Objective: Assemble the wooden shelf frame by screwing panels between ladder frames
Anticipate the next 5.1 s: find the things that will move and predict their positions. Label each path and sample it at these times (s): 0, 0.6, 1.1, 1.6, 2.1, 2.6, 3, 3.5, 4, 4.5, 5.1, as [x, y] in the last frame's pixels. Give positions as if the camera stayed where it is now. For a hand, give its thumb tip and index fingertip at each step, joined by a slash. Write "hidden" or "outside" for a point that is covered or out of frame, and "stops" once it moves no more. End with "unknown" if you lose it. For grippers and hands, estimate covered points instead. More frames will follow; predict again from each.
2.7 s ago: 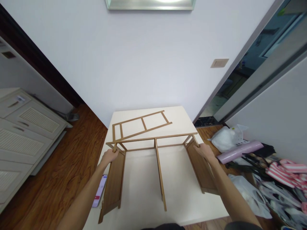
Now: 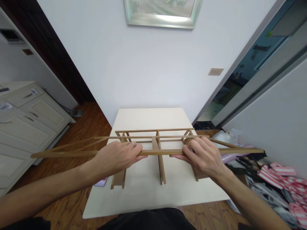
wooden ladder frame: [155, 145] [166, 187] [163, 201] [162, 193] [161, 192] [161, 194] [161, 195] [161, 193] [159, 175] [159, 175] [159, 177]
left hand: [143, 156]/[133, 155] [127, 164]/[112, 162] [123, 210]/[117, 211] [133, 199]/[129, 201] [135, 197]/[130, 199] [137, 206]/[141, 205] unknown
right hand: [175, 151]/[187, 154] [181, 166]/[194, 169] [178, 200]/[193, 200] [173, 190]/[179, 187] [172, 188]/[174, 182] [174, 198]/[180, 196] [171, 202]/[181, 200] [170, 195]/[180, 191] [178, 194]/[177, 192] [160, 189]/[166, 183] [161, 188]/[169, 184]

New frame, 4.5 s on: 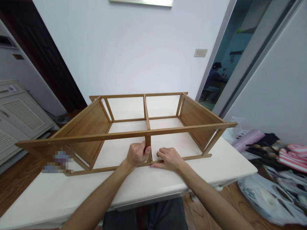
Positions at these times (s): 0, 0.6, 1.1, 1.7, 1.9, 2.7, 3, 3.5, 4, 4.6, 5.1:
wooden ladder frame: [148, 147] [149, 148] [150, 147] [151, 147] [151, 146] [151, 145] [152, 146] [153, 147] [154, 147] [154, 147] [152, 144]
wooden shelf panel: [147, 119] [147, 119] [147, 119] [147, 119] [147, 119] [166, 129] [165, 128] [158, 124] [150, 122] stops
left hand: [150, 149]/[148, 142] [152, 151]/[147, 155] [153, 150]/[148, 153] [153, 149]/[150, 150] [153, 149]/[150, 150] [154, 151]/[150, 151] [154, 152]/[151, 147] [154, 152]/[152, 149] [155, 154]/[153, 148] [155, 153]/[152, 149] [154, 150]/[150, 148]
right hand: [150, 165]/[159, 158] [153, 165]/[164, 160] [210, 144]/[216, 144] [200, 147]/[204, 153] [200, 147]/[204, 154] [170, 137]/[172, 138] [170, 136]/[171, 139] [161, 132]/[165, 139] [152, 137]/[152, 135] [146, 138]/[148, 125] [151, 138]/[149, 134]

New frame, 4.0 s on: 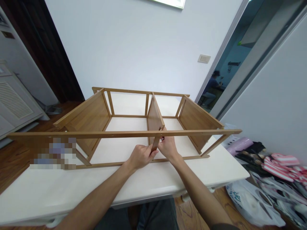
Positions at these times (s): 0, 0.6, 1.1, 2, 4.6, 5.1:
wooden ladder frame: [155, 146] [155, 146] [153, 143] [151, 144] [156, 138] [153, 134]
wooden shelf panel: [155, 120] [152, 119] [153, 119] [157, 114] [160, 103] [147, 87]
left hand: [155, 153]/[154, 147] [155, 152]/[153, 148] [156, 149]/[151, 147] [155, 135]/[156, 118] [156, 133]/[162, 123] [156, 132]/[161, 122]
right hand: [155, 136]/[156, 134] [149, 136]/[151, 123] [153, 137]/[151, 133] [151, 137]/[150, 131] unknown

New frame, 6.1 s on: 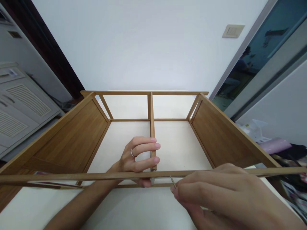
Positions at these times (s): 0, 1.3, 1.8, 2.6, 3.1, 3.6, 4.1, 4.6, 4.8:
wooden ladder frame: [153, 180] [142, 186] [140, 185] [140, 185] [139, 185] [139, 185] [138, 187] [141, 186] [144, 185]
wooden shelf panel: [152, 132] [144, 138] [143, 136] [143, 136] [142, 137] [142, 136] [142, 136] stops
metal hex key: hidden [183, 216] [183, 209] [182, 199] [179, 197] [181, 197] [179, 197] [182, 194] [183, 193]
left hand: [151, 187]/[157, 162] [149, 191]/[157, 161] [150, 192]/[157, 161] [151, 191]/[158, 161] [147, 191]/[157, 159] [149, 190]/[157, 159] [148, 192]/[157, 159] [149, 163]/[158, 158] [153, 160]/[160, 155]

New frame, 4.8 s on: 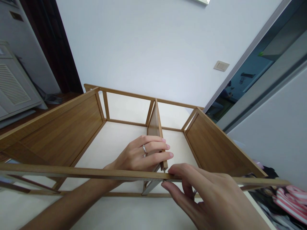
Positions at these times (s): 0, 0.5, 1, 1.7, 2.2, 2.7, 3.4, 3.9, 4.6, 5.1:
metal hex key: [195, 192] hidden hidden hidden hidden hidden hidden hidden hidden [206, 206]
left hand: [163, 159]/[170, 155] [170, 158]/[169, 159] [167, 155]/[167, 162] [166, 152]/[167, 160] [167, 154]/[166, 161] [158, 150]/[168, 158] [157, 169]/[166, 162] stops
right hand: [172, 178]/[174, 182] [171, 175]/[173, 181] [172, 178]/[175, 185] [171, 177]/[173, 182] [170, 176]/[173, 183] [167, 176]/[173, 184] [172, 177]/[172, 181] [171, 176]/[170, 180] [171, 179]/[170, 179] [175, 192]/[177, 183]

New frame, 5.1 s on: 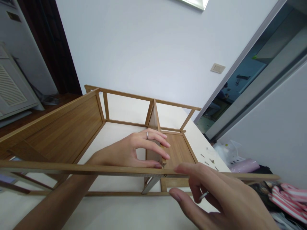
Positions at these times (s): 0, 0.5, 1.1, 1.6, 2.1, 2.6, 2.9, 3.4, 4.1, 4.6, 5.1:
wooden ladder frame: [152, 182] [150, 185] [149, 186] [149, 186] [149, 186] [148, 187] [148, 187] [147, 186] [144, 188] [143, 189] [146, 188]
wooden shelf panel: [154, 131] [152, 138] [151, 138] [151, 138] [151, 138] [151, 138] [150, 138] [150, 139] stops
metal hex key: [203, 195] [178, 214] [158, 229] [168, 193] [174, 190] [169, 191] [173, 212] [170, 190] [167, 190] stops
left hand: [159, 165]/[168, 160] [158, 166]/[167, 161] [159, 166]/[168, 161] [151, 175]/[168, 160] [149, 192]/[169, 162] [156, 185]/[168, 162] stops

